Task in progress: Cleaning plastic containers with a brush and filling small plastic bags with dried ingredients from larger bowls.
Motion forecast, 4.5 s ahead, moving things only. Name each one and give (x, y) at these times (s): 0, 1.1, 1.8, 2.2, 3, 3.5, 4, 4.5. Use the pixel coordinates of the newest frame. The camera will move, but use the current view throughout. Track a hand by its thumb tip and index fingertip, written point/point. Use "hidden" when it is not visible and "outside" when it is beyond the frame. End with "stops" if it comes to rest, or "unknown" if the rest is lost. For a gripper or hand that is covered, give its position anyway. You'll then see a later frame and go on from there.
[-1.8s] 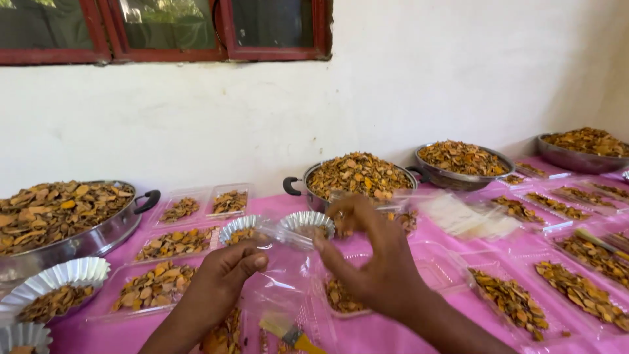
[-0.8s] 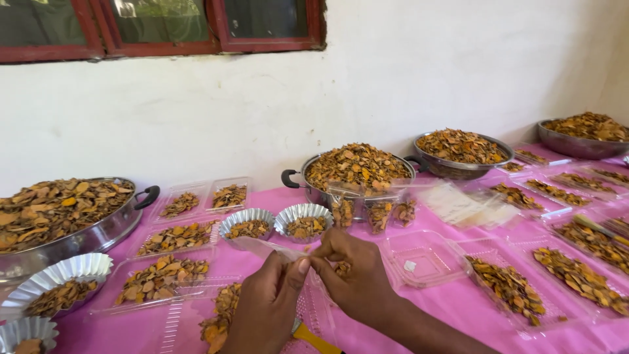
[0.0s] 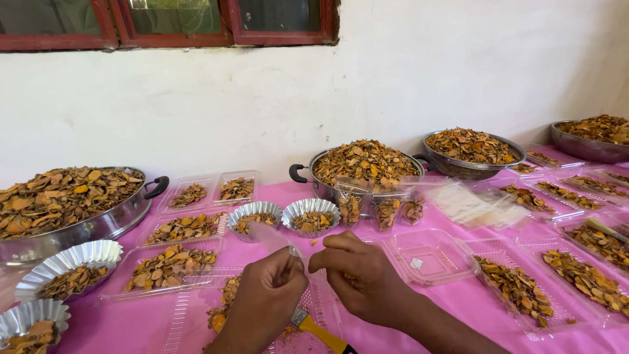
small clear plastic zip bag: (285, 251) (318, 229) (308, 243) (320, 239) (312, 269) (317, 251) (318, 262) (327, 245)
left hand: (302, 272)/(291, 287) (268, 240)/(272, 231) (254, 242)/(264, 232) (279, 248)/(281, 254) (281, 274)/(303, 265) (282, 259)/(294, 243) (290, 263)/(299, 245) (283, 258)/(287, 241)
right hand: (326, 263)/(310, 270) (358, 224)/(349, 215) (350, 244)/(343, 229) (359, 232)/(351, 221) (337, 259)/(320, 249) (347, 247)/(335, 233) (340, 258)/(320, 246) (364, 232)/(344, 217)

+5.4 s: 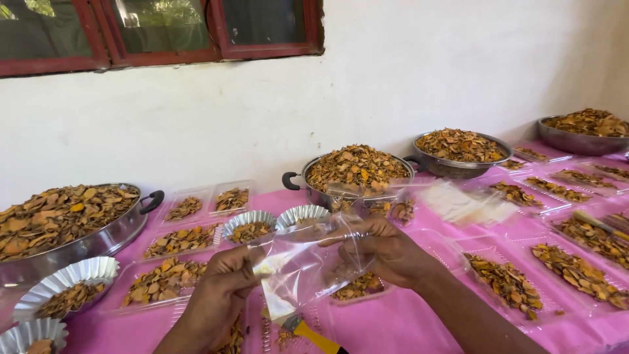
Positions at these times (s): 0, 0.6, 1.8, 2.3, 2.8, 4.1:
small clear plastic zip bag: (310, 261) (305, 258) (344, 233) (336, 238) (336, 239) (342, 249)
left hand: (265, 269)/(265, 269) (256, 253)/(263, 255) (351, 258)/(337, 226) (355, 262)/(344, 241) (353, 265)/(341, 236) (357, 272)/(342, 249)
right hand: (347, 244)/(331, 240) (349, 240)/(334, 233) (362, 233)/(342, 224) (342, 223)/(336, 211) (356, 232)/(352, 210) (350, 243)/(341, 231)

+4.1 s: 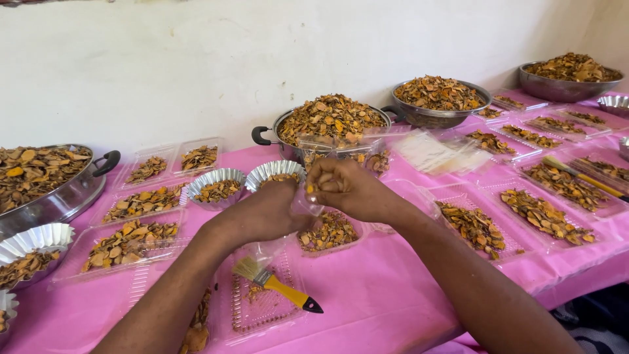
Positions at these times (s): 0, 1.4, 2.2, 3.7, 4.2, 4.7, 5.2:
small clear plastic zip bag: (303, 205) (294, 216) (300, 212) (302, 210) (299, 191) (294, 227) (294, 221)
left hand: (317, 227)/(304, 205) (296, 238)/(279, 203) (298, 240)/(281, 199) (305, 240)/(288, 195) (313, 218)/(293, 174) (295, 253)/(280, 202) (295, 253)/(274, 204)
right hand: (312, 198)/(302, 186) (331, 210)/(318, 200) (321, 197)/(307, 191) (317, 201)/(305, 186) (319, 182)/(306, 181) (343, 237)/(324, 226) (320, 229)/(310, 216)

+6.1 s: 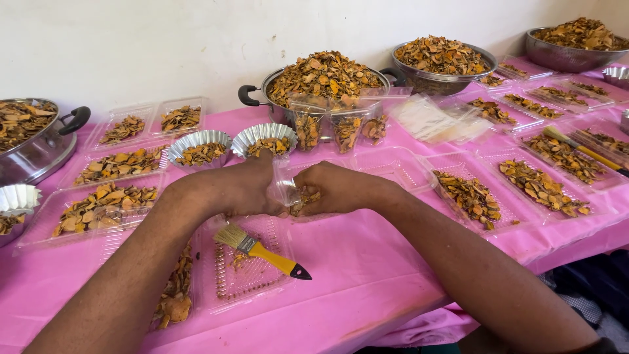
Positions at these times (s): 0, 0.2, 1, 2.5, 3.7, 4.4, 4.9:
small clear plastic zip bag: (283, 189) (283, 181) (283, 166) (285, 188) (287, 189) (286, 183) (292, 167)
left hand: (285, 221)/(265, 164) (287, 221)/(265, 168) (299, 199)/(271, 156) (285, 221)/(267, 166) (285, 222)/(273, 167) (286, 212)/(273, 165) (300, 197)/(276, 150)
right hand: (302, 216)/(295, 200) (303, 214)/(296, 200) (294, 160)/(280, 142) (322, 203)/(305, 199) (304, 206)/(301, 202) (318, 179)/(308, 179) (313, 166)/(289, 150)

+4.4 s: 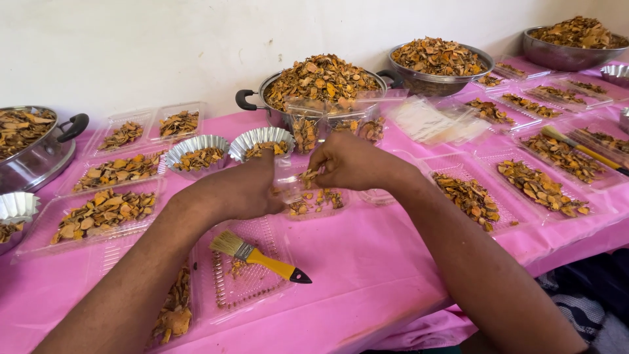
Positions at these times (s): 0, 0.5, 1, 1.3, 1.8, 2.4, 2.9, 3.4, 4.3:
small clear plastic zip bag: (284, 185) (289, 168) (290, 158) (269, 142) (284, 192) (283, 192) (285, 195) stops
left hand: (284, 214)/(271, 167) (297, 199)/(274, 152) (311, 186)/(281, 142) (297, 130)/(257, 117) (280, 219)/(271, 171) (283, 222)/(276, 173) (286, 230)/(274, 179) stops
right hand: (316, 180)/(306, 180) (311, 167)/(287, 152) (306, 150)/(291, 132) (315, 132)/(308, 124) (334, 183)/(324, 178) (319, 180)/(310, 181) (327, 190)/(319, 190) (328, 196)/(326, 193) (310, 197)/(302, 196)

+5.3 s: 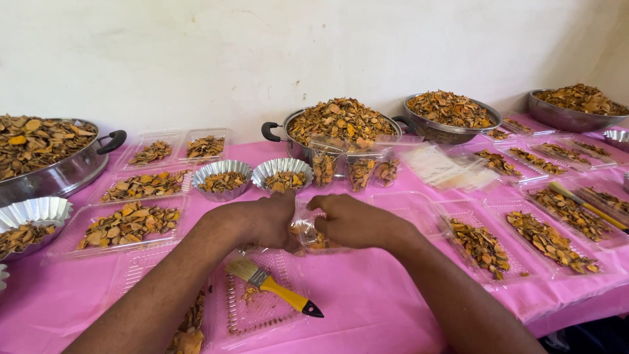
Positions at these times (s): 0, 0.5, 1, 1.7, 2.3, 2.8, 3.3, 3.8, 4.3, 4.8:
small clear plastic zip bag: (302, 228) (303, 228) (303, 227) (303, 225) (307, 229) (303, 228) (303, 225) (303, 218) (307, 202) (301, 221)
left hand: (301, 256)/(287, 208) (304, 262)/(290, 207) (306, 260)/(291, 207) (305, 258)/(291, 205) (309, 266)/(294, 205) (307, 264)/(294, 203) (306, 261)/(293, 202) (302, 249)/(288, 198) (314, 234)/(297, 194) (295, 250)/(290, 201)
right hand: (318, 221)/(310, 208) (320, 235)/(315, 231) (316, 228)/(320, 234) (336, 242)/(317, 217) (318, 250)/(325, 241) (315, 252)/(322, 242) (322, 241)/(314, 242) (328, 220)/(316, 219) (314, 204)/(309, 186) (350, 230)/(327, 219)

